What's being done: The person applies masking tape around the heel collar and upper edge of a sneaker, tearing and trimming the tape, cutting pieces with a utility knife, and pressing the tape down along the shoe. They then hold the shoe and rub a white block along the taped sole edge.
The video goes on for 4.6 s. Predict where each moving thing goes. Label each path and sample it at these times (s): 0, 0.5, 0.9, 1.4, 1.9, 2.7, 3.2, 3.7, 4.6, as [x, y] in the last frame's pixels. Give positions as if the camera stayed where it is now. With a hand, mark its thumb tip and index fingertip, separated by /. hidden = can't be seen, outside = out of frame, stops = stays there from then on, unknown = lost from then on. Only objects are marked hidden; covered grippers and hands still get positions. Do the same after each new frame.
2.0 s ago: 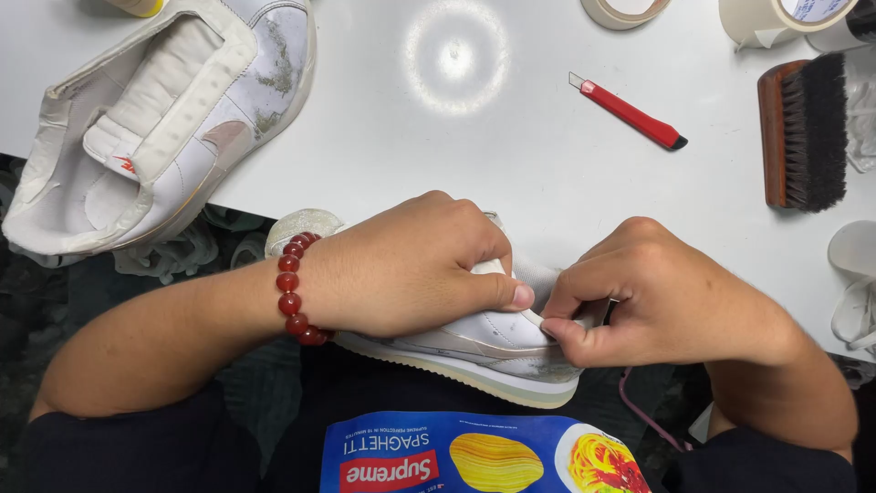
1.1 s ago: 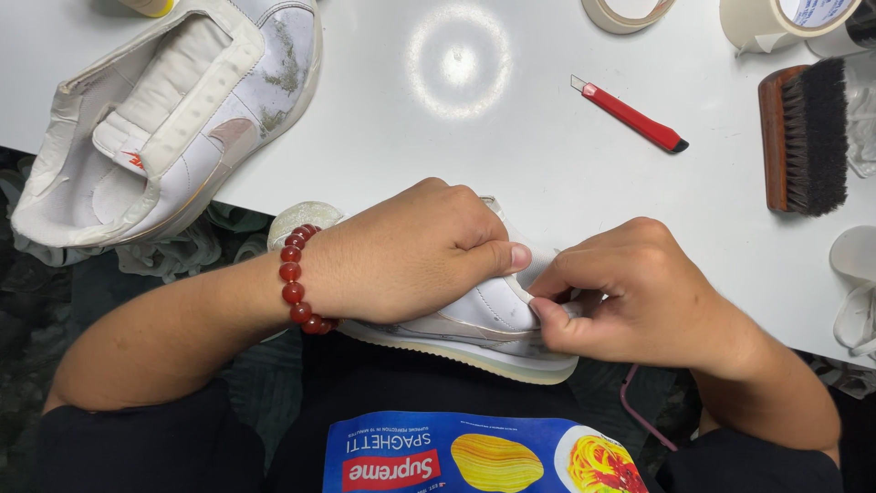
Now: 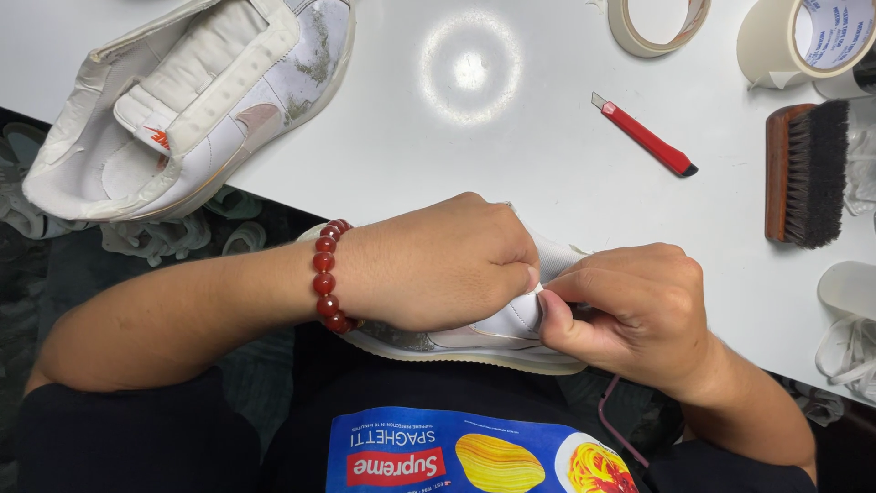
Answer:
white Nike sneaker with pink swoosh: [463, 322] [463, 327] [462, 330] [462, 328] [461, 314] [474, 314] [468, 301] [486, 278] [471, 205]
left hand: [525, 275]/[487, 308] [528, 279]/[484, 311] [530, 282]/[499, 308] [526, 286]/[491, 312] [516, 281]/[500, 295] [510, 275]/[508, 295] [507, 276]/[496, 292] [511, 282]/[502, 281] [510, 275]/[496, 272]
right hand: [540, 293]/[554, 297] [553, 301]/[551, 302] [537, 299]/[555, 300] [539, 305]/[557, 305] [547, 314]/[542, 302] [595, 334]/[563, 325] [589, 339]/[559, 324] [592, 356]/[589, 322] [562, 280]/[569, 266]

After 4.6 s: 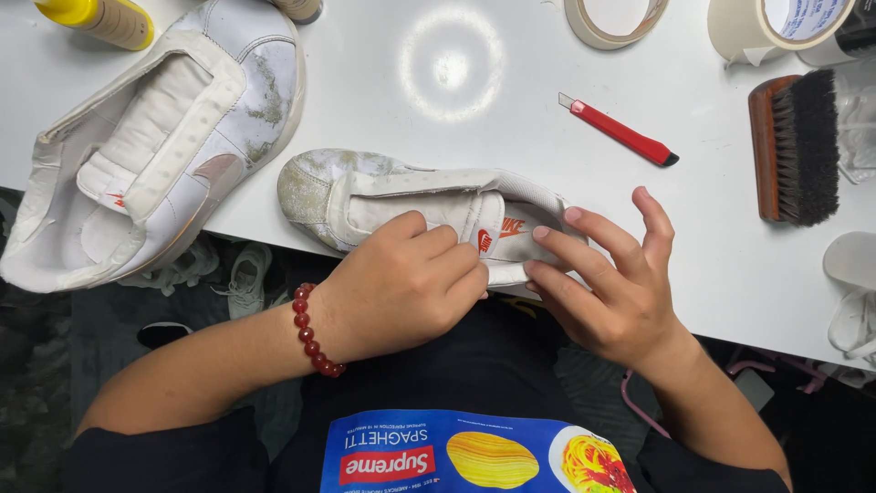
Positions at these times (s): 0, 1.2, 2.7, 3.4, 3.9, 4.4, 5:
white Nike sneaker with pink swoosh: [427, 216] [434, 223] [514, 101] [492, 81] [584, 55] [503, 143] [450, 166]
left hand: [468, 283]/[453, 283] [482, 296]/[473, 293] [558, 287]/[522, 269] [497, 220]/[487, 225] [462, 194]/[446, 124] [418, 189]/[373, 65] [451, 242]/[403, 107]
right hand: [529, 280]/[531, 267] [524, 296]/[590, 223] [538, 236]/[557, 235] [519, 214]/[506, 224] [576, 211]/[680, 145] [638, 276]/[643, 174] [574, 249]/[569, 242]

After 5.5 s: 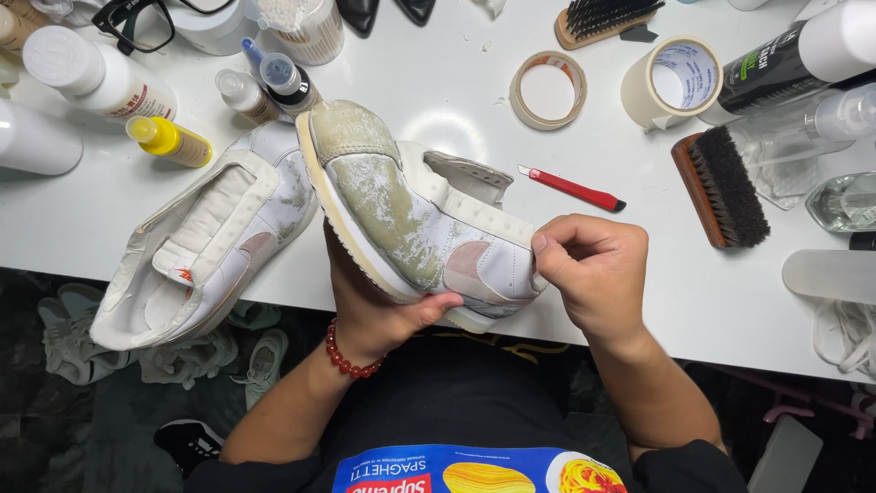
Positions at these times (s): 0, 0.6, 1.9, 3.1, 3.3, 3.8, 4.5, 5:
white Nike sneaker with pink swoosh: [422, 219] [427, 208] [424, 212] [423, 217] [429, 223] [424, 222] [417, 211] [399, 207]
left hand: [460, 303]/[379, 204] [440, 265]/[345, 159] [400, 219]/[362, 163] [390, 271]/[397, 202] [387, 265]/[407, 203] [363, 210]/[417, 186] [355, 209]/[402, 190] [337, 209]/[362, 160]
right hand: [537, 239]/[532, 248] [512, 272]/[511, 245] [525, 267]/[511, 255] [514, 363]/[521, 295] [517, 360]/[520, 299] [432, 350]/[507, 347] [559, 456]/[577, 448] [425, 461]/[398, 463]

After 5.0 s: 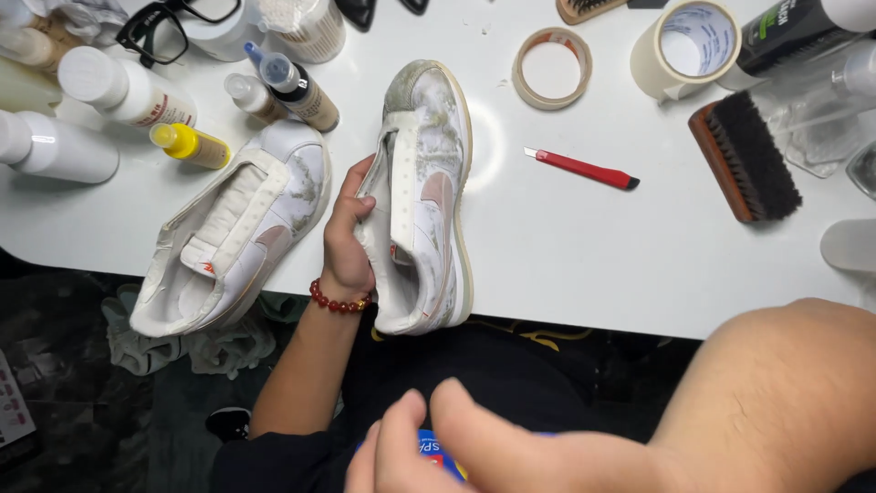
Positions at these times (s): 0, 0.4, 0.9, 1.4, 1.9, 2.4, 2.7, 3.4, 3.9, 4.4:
white Nike sneaker with pink swoosh: [424, 203] [454, 238] [469, 252] [469, 252] [469, 252] [469, 252] [469, 252] [469, 252] [470, 241] [503, 312]
narrow masking tape roll: [552, 68] [552, 68] [576, 72] [560, 83] [555, 105] [576, 108] [583, 114] [592, 140] [658, 180] [570, 302]
left hand: [366, 203]/[391, 158] [418, 222]/[407, 173] [494, 128]/[473, 87] [517, 115]/[521, 98] [514, 116]/[508, 107] [510, 119]/[502, 119] [510, 125]/[507, 124] [472, 117]/[475, 116] [481, 360]/[484, 315] [446, 385]/[453, 282]

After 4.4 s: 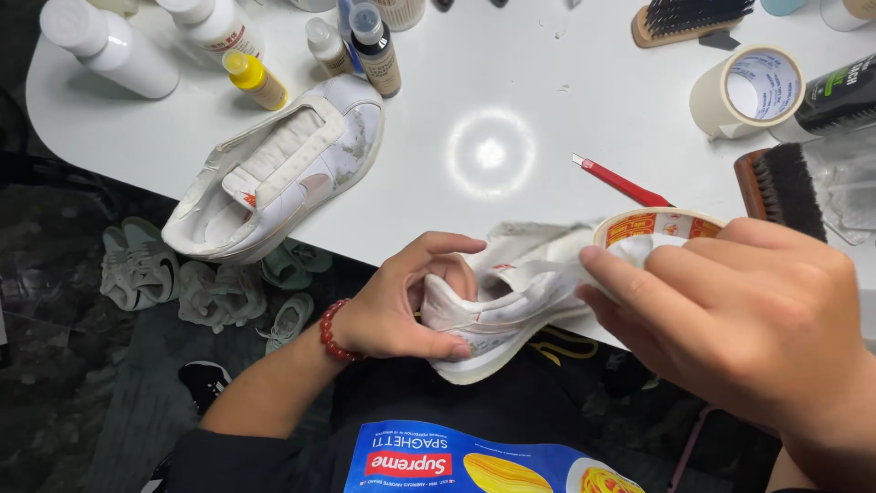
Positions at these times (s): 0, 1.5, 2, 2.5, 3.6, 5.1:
white Nike sneaker with pink swoosh: [520, 294] [509, 294] [505, 295] [501, 291] [496, 289] [490, 292]
narrow masking tape roll: [657, 244] [514, 214] [530, 219] [523, 214] [527, 210] [525, 202]
left hand: [461, 353]/[483, 251] [424, 264]/[425, 245] [427, 271]/[437, 262] [428, 272]/[433, 265] [422, 268]/[430, 258] [414, 282]/[423, 270]
right hand: [590, 295]/[594, 256] [499, 250]/[488, 219] [521, 269]/[498, 241] [508, 267]/[486, 233] [499, 259]/[487, 233] [528, 270]/[494, 232]

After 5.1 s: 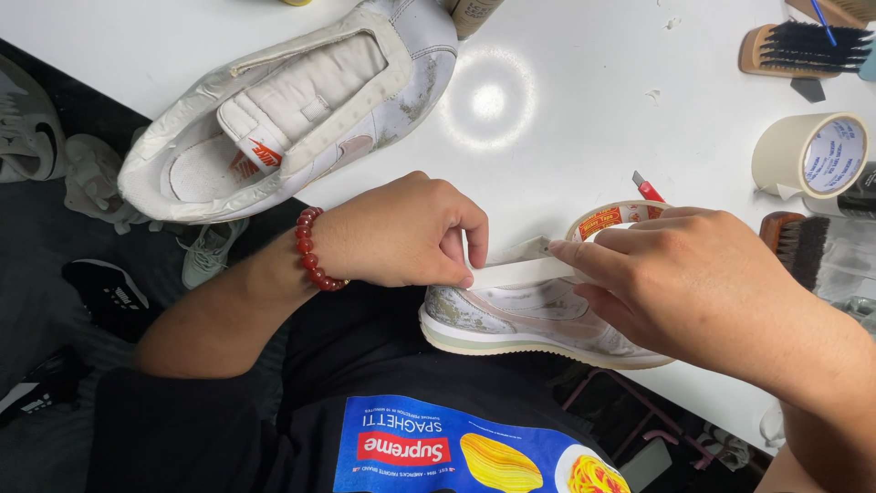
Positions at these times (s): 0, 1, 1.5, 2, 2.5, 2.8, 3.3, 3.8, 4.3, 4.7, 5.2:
white Nike sneaker with pink swoosh: [537, 310] [563, 323] stops
narrow masking tape roll: [623, 230] [646, 178] [673, 201] [654, 220] [632, 182] [572, 199] [641, 170] [667, 146] [649, 183] [638, 169] [638, 169]
red utility knife: [652, 193] [652, 193] [646, 216] [669, 246] [603, 225] [620, 202] [652, 140] [630, 155] [630, 205] [619, 204] [608, 199]
left hand: [459, 283]/[469, 269] [569, 166]/[604, 145] [593, 207]/[646, 193] [637, 194]/[681, 179] [592, 183]/[646, 144] [562, 181]/[613, 131] [603, 163]/[684, 138] [534, 160]/[539, 133] [562, 176]/[595, 161] [546, 178]/[538, 174] [542, 182]/[525, 181]
right hand: [596, 303]/[565, 247] [621, 215]/[638, 163] [654, 248]/[676, 231] [697, 261]/[705, 238] [618, 244]/[631, 226] [621, 222]/[621, 213] [704, 146]/[645, 120] [665, 179]/[634, 187] [652, 225]/[629, 234] [639, 220]/[637, 218] [614, 216]/[618, 190]

